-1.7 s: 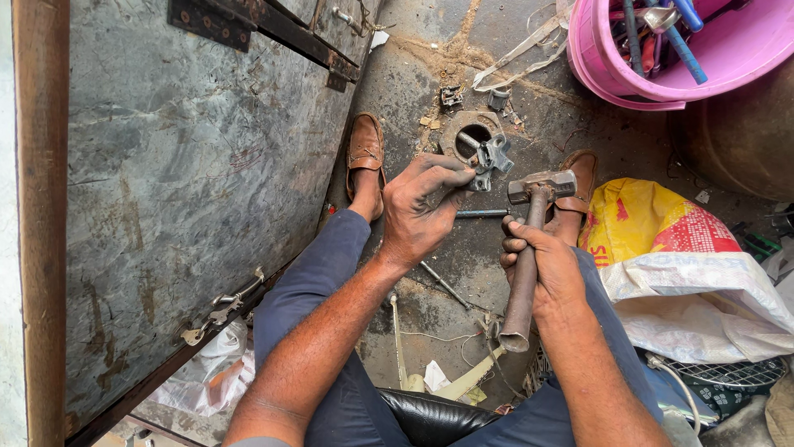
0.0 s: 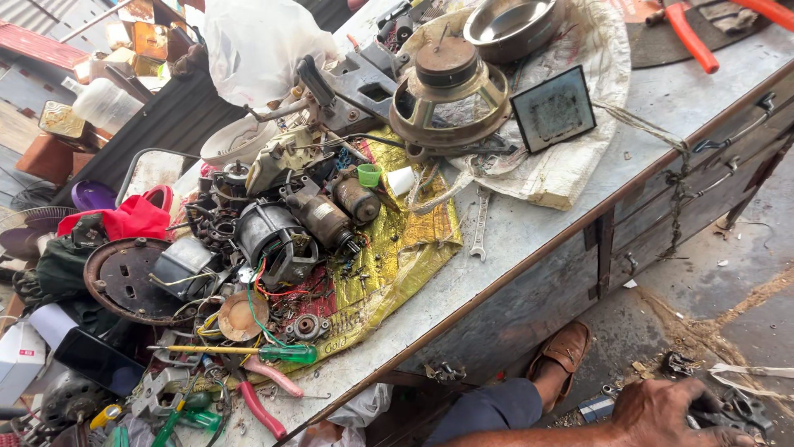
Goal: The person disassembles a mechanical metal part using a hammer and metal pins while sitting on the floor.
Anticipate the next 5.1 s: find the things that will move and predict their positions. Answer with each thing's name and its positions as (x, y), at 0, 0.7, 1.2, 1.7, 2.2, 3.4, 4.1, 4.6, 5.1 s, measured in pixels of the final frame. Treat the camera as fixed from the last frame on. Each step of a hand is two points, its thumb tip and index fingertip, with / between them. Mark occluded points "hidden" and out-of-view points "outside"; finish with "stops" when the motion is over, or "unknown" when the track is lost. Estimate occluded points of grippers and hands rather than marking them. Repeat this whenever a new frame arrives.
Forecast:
metal lever with bracket: (739, 412) outside outside outside outside (649, 405) (644, 411) stops
left hand: (721, 438)/(706, 405) outside/(715, 425) outside/(709, 431) outside/(716, 429) outside/(710, 433) (640, 420)/(633, 396) outside outside outside
right hand: (669, 413)/(668, 416) outside outside outside outside outside outside outside outside

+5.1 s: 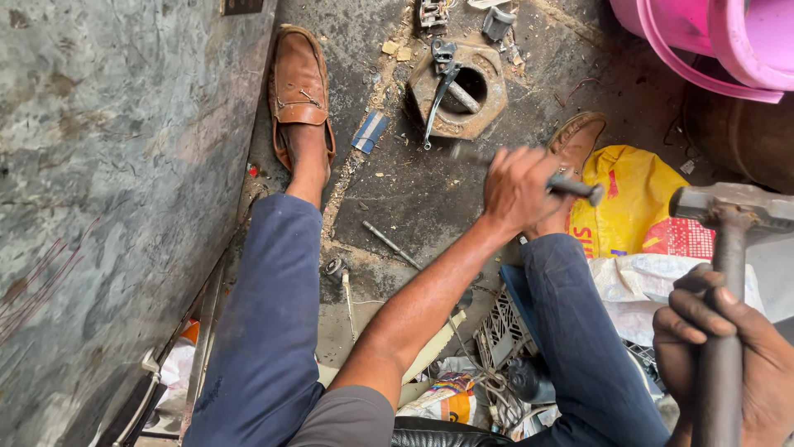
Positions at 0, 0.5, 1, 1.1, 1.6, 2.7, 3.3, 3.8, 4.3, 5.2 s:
short sledge hammer with metal handle: (726, 298) (649, 266) (645, 269) (647, 267) (645, 263) (613, 258) (566, 248) (560, 208) (586, 178) (648, 270)
blue steel chisel: (536, 176) (522, 107) (509, 104) (506, 103) (503, 102) (501, 100) (497, 105) (494, 96) (489, 97) (484, 102)
left hand: (568, 178)/(552, 173) (564, 103)/(541, 113) (552, 104)/(532, 109) (550, 105)/(531, 109) (547, 101)/(531, 109) (560, 95)/(525, 103) (545, 91)/(525, 104) (540, 93)/(521, 94) (533, 95)/(507, 102) (522, 93)/(506, 97)
right hand: (725, 291)/(713, 283) (650, 273)/(631, 256) (642, 267)/(624, 248) (645, 266)/(627, 250) (641, 263)/(627, 251) (604, 269)/(592, 259) (563, 270)/(545, 266) (562, 224)/(547, 242) (568, 221)/(563, 232) (573, 236)/(559, 250)

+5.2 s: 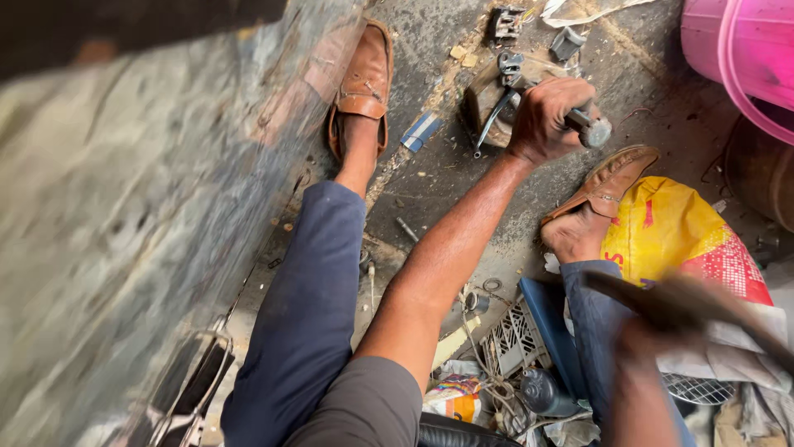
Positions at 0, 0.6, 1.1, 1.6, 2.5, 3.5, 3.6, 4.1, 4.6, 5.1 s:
short sledge hammer with metal handle: (689, 310) (616, 207) (645, 221) (646, 333) (613, 299) (603, 292) stops
blue steel chisel: (561, 109) (548, 113) (566, 108) (508, 141) (500, 122) (482, 87) (484, 84) (481, 81) (492, 72) (487, 88)
left hand: (600, 108)/(580, 108) (579, 120)/(558, 119) (585, 118)/(576, 105) (527, 129)/(508, 140) (496, 126)/(493, 111) (497, 85)/(492, 48) (497, 82)/(500, 43) (494, 79)/(515, 44) (504, 79)/(513, 41) (502, 93)/(530, 65)
right hand: (618, 262)/(597, 272) (603, 243)/(582, 254) (621, 280)/(612, 289) (667, 367)/(613, 352) (611, 318)/(596, 328) (603, 311)/(590, 331) (601, 311)/(589, 332) stops

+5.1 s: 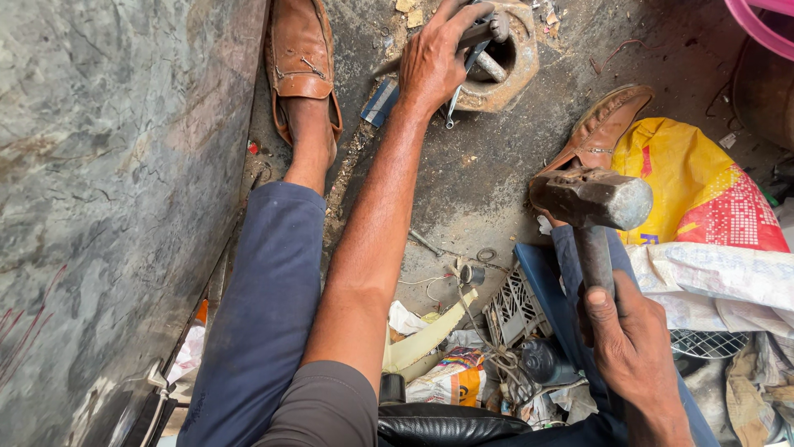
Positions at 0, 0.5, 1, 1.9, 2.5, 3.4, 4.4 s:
short sledge hammer with metal handle: (594, 261) (526, 195) (466, 169) (497, 187) (572, 274) (568, 261) (615, 251)
metal lever with bracket: (471, 58) (474, 51) (470, 52) (476, 30) (455, 51) stops
blue steel chisel: (447, 45) (446, 36) (440, 35) (432, 36) (564, 84) (535, 73) (520, 75)
left hand: (466, 45)/(488, 6) (464, 41)/outside (462, 36)/(467, 6) (462, 31)/(448, 7) (640, 116)/(599, 98) (604, 90)/(566, 82) (580, 63)/(555, 74)
right hand: (592, 284)/(591, 307) (519, 202)/(520, 224) (459, 170)/(464, 191) (491, 193)/(486, 212) (579, 274)/(550, 290) (579, 259)/(547, 278) (614, 278)/(583, 275)

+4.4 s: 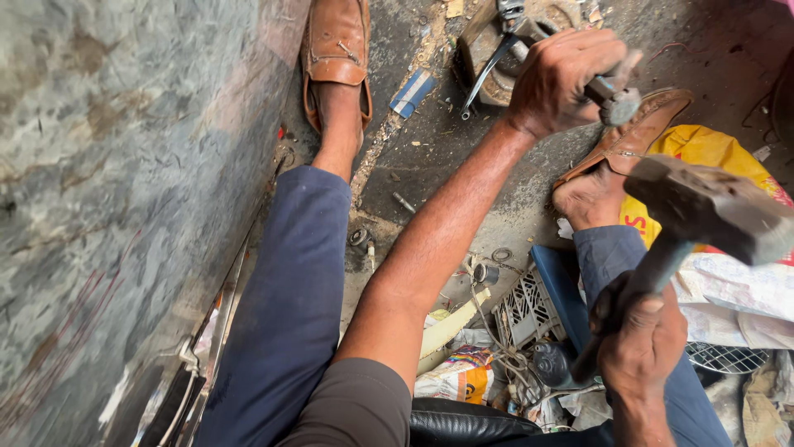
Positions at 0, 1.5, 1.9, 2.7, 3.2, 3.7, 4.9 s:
short sledge hammer with metal handle: (655, 267) (636, 248) (712, 395) (677, 349) (633, 291) (607, 283) (737, 367)
blue steel chisel: (573, 72) (543, 100) (581, 183) (462, 164) stops
left hand: (637, 64)/(606, 74) (591, 86)/(575, 84) (618, 207)/(607, 186) (487, 221)/(503, 207) (470, 108)/(490, 80) (454, 117)/(474, 85) (428, 197)/(437, 184)
right hand: (654, 296)/(615, 289) (625, 276)/(616, 274) (681, 393)/(663, 399) (665, 386)/(659, 377) (637, 385)/(630, 379) (618, 373)/(611, 369) (707, 396)/(689, 385)

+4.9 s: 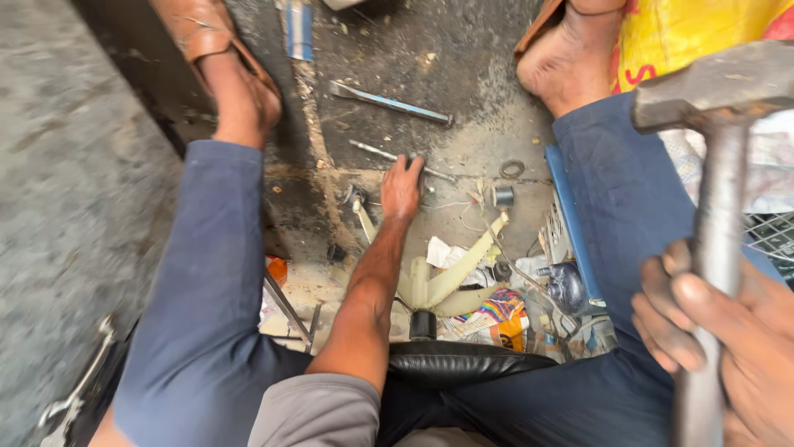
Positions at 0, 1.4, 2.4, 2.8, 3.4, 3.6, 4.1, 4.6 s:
short sledge hammer with metal handle: (720, 230) (432, 286) (557, 197) (599, 299) (740, 261) (754, 261) (733, 256) (720, 264)
left hand: (418, 179)/(419, 164) outside (254, 444)/(235, 424) outside (365, 238)/(356, 199) (399, 225)/(396, 190) (455, 259)/(470, 216) (443, 245)/(453, 206)
right hand: (684, 280)/(668, 275) (394, 278)/(408, 279) (509, 179)/(526, 187) (576, 262)/(587, 287) outside/(787, 201) outside (777, 171)/(746, 161) (757, 190)/(721, 167)

